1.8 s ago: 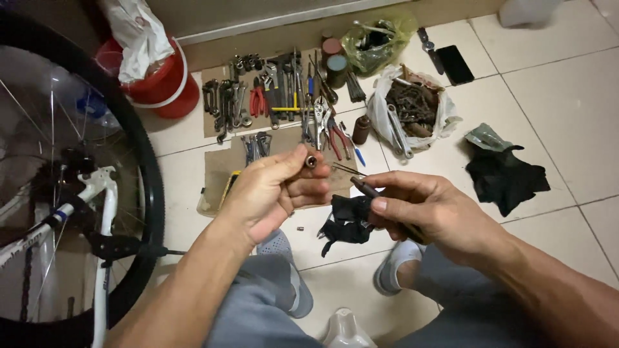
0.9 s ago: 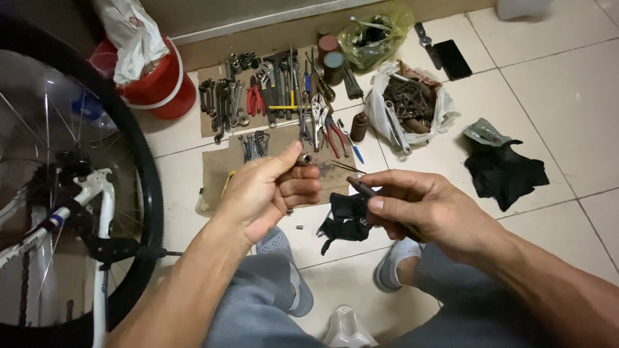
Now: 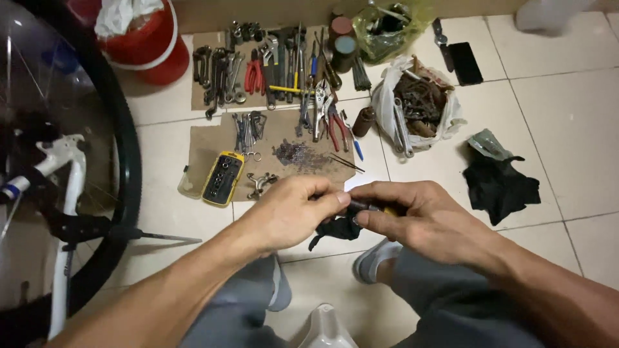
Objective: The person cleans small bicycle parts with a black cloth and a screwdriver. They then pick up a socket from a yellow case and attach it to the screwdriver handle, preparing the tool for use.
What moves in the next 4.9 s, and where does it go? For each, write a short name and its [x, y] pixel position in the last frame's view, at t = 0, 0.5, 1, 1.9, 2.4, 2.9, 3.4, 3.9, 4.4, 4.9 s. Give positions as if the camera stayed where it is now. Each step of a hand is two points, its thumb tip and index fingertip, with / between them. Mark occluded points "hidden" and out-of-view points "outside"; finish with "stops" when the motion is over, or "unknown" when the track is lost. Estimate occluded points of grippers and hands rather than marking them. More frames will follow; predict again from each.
yellow and black screwdriver handle: [379, 208] [335, 167] [314, 154] [319, 162] [316, 161] [316, 161] [316, 161] [316, 161] [318, 165] [336, 177]
left hand: [346, 196]/[344, 211] [283, 172]/[289, 178] [286, 180]/[286, 182] [295, 195]/[299, 193] [268, 198]/[274, 207] [276, 204]/[280, 207] [258, 197]/[261, 200] [284, 202]/[287, 203] [293, 185]/[290, 184] [299, 176]/[299, 178]
right hand: [360, 218]/[342, 200] [341, 186]/[330, 174] [318, 169]/[313, 158] [325, 178]/[323, 165] [300, 196]/[300, 195] [290, 217]/[287, 215] [287, 183]/[286, 181] [307, 177]/[306, 175] [319, 177]/[318, 162] [337, 183]/[338, 172]

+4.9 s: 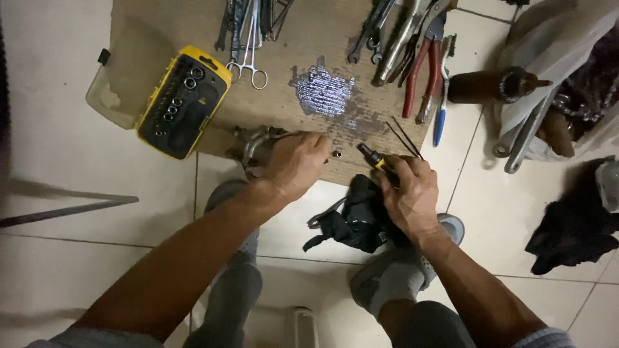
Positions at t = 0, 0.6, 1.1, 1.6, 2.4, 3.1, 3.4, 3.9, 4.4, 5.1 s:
yellow and black screwdriver handle: [380, 164] [380, 166] [360, 170] stops
yellow socket case with clear lid: [184, 102] [184, 102] [184, 102] [169, 109] [136, 114] [160, 104] stops
shiny silver socket: hidden hidden hidden [300, 157] hidden hidden [367, 243] [383, 218] [380, 210] [375, 198]
left hand: [323, 149]/[321, 152] [327, 154]/[330, 148] [267, 197]/[269, 184] [139, 150]/[149, 151] [132, 136]/[136, 133] [166, 70]/[163, 57] [172, 66]/[175, 59] [170, 78]/[179, 70] [182, 77]/[178, 66] [184, 78]/[195, 81]
right hand: [377, 174]/[386, 160] [376, 177]/[393, 157] [337, 168]/[342, 166] [319, 157]/[317, 150] [192, 148]/[192, 140] [263, 188]/[262, 179] [389, 250]/[388, 229] [396, 227]/[398, 224] [400, 226]/[399, 221] [390, 202]/[390, 200]

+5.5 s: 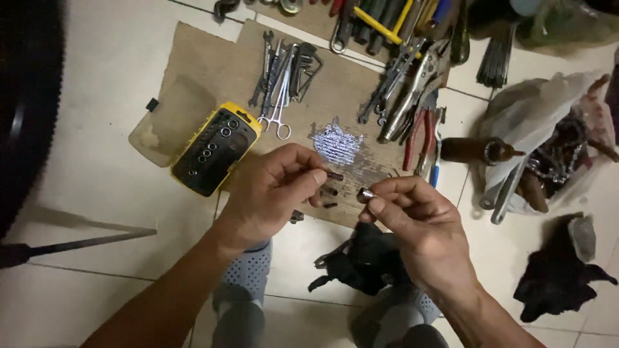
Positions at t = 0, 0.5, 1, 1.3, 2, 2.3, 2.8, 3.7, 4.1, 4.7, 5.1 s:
shiny silver socket: [365, 195] [365, 200] [365, 204] [366, 205] [376, 202] [378, 203] [373, 209] [373, 213] [377, 211] [362, 219] [363, 227]
dark screwdriver bit: [334, 176] [353, 193] [355, 197] [357, 198] [356, 195] [364, 203] [363, 208] [362, 213] [357, 207] [350, 218] hidden
left hand: [322, 174]/[326, 171] [342, 191]/[343, 191] [347, 196]/[347, 195] [348, 198]/[350, 194] [348, 201]/[361, 184] [357, 211]/[359, 184] [358, 214]/[365, 190] [358, 215]/[355, 190] [349, 209]/[346, 187] [346, 219]/[348, 199] [311, 216]/[332, 211]
right hand: [373, 204]/[374, 194] [373, 209]/[373, 198] [373, 213]/[374, 204] [373, 214]/[373, 204] [384, 211]/[384, 197] [381, 213]/[381, 198] [378, 215]/[373, 207] [373, 222]/[371, 210] [383, 215]/[378, 205] [372, 225]/[367, 215] [366, 235]/[365, 228]

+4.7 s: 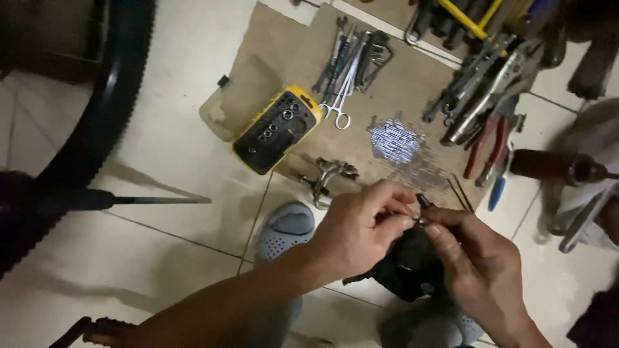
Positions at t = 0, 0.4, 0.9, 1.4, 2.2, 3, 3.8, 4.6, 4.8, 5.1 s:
shiny silver socket: [422, 222] [419, 231] [416, 248] [421, 251] [425, 250] [423, 248] [432, 235] [449, 220] [448, 218] [442, 219]
dark screwdriver bit: hidden hidden hidden hidden hidden [273, 116] hidden [435, 209] [436, 212] [433, 217]
left hand: [408, 219]/[411, 199] [368, 211]/[390, 209] [257, 113]/[264, 105] [276, 99]/[279, 89] [284, 100]/[286, 88] [280, 116]/[274, 108] [294, 120]/[297, 114] [425, 208]/[437, 180] [426, 209]/[440, 184] [427, 216]/[444, 190]
right hand: [433, 230]/[428, 219] [421, 239]/[420, 232] [416, 255]/[417, 248] [423, 258]/[422, 251] [427, 258]/[425, 253] [424, 258]/[425, 250] [436, 243]/[436, 236] [446, 231]/[449, 215] [446, 231]/[449, 215] [441, 231]/[443, 216]

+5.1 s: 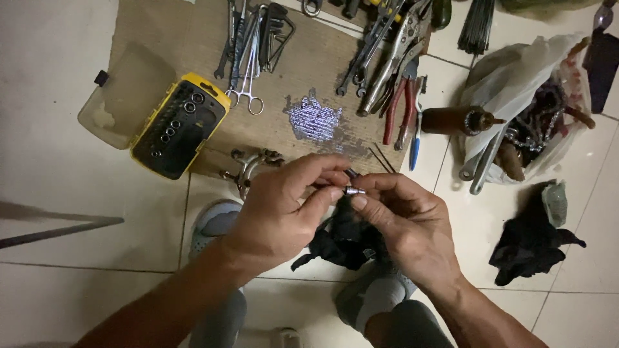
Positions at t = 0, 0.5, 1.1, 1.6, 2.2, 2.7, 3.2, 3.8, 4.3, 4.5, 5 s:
shiny silver socket: [354, 190] [355, 194] [349, 202] [350, 207] [352, 209] [354, 209] [354, 209] [353, 209] [356, 209] stops
left hand: [337, 191]/[348, 162] [327, 184]/[333, 170] [254, 181]/[261, 170] [173, 131]/[192, 124] [157, 96]/[161, 87] [171, 102]/[172, 93] [173, 102]/[173, 92] [168, 100]/[169, 88] [175, 102]/[177, 91] [177, 101]/[179, 93] [193, 104]/[180, 85]
right hand: [355, 202]/[355, 187] [357, 204]/[359, 196] [354, 209]/[354, 201] [355, 215]/[354, 206] [358, 216]/[356, 210] [358, 217]/[356, 209] [357, 217]/[357, 210] [358, 217]/[357, 211] [359, 216]/[358, 209] [358, 214]/[357, 207] [357, 211]/[359, 203]

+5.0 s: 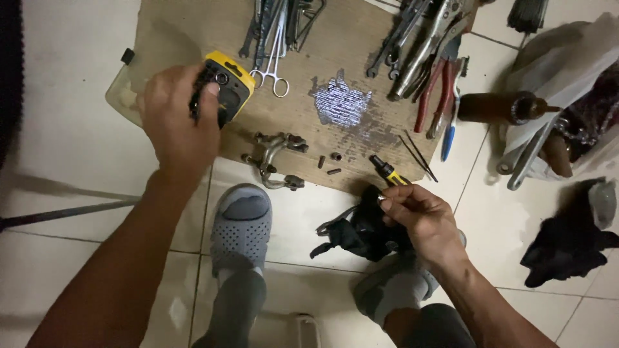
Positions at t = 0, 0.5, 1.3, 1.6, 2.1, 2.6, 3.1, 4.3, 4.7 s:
yellow and black screwdriver handle: [390, 173] [390, 173] [390, 173] [390, 173] [390, 173] [390, 173] [390, 173] [389, 196] [390, 197]
shiny silver socket: [382, 197] [387, 204] [404, 208] [397, 209] [398, 210] [399, 213] [403, 215] [346, 155] [348, 158]
dark socket adapter bit: [334, 171] [353, 182] [394, 206] [390, 209] hidden hidden hidden [360, 165] [361, 169]
left hand: [216, 85]/[203, 65] [328, 176]/[330, 175] [385, 205]/[391, 197] [386, 205]/[391, 197] [388, 205]/[394, 201] [388, 211]/[392, 212] [399, 208]/[394, 211] [353, 161]/[349, 147] [353, 164]/[349, 151]
right hand: [382, 204]/[385, 195] [390, 206]/[386, 199] [409, 212]/[404, 202] [403, 213]/[399, 204] [403, 217]/[399, 204] [407, 218]/[400, 210] [409, 215]/[401, 206] [389, 207]/[390, 184] [395, 209]/[397, 185]

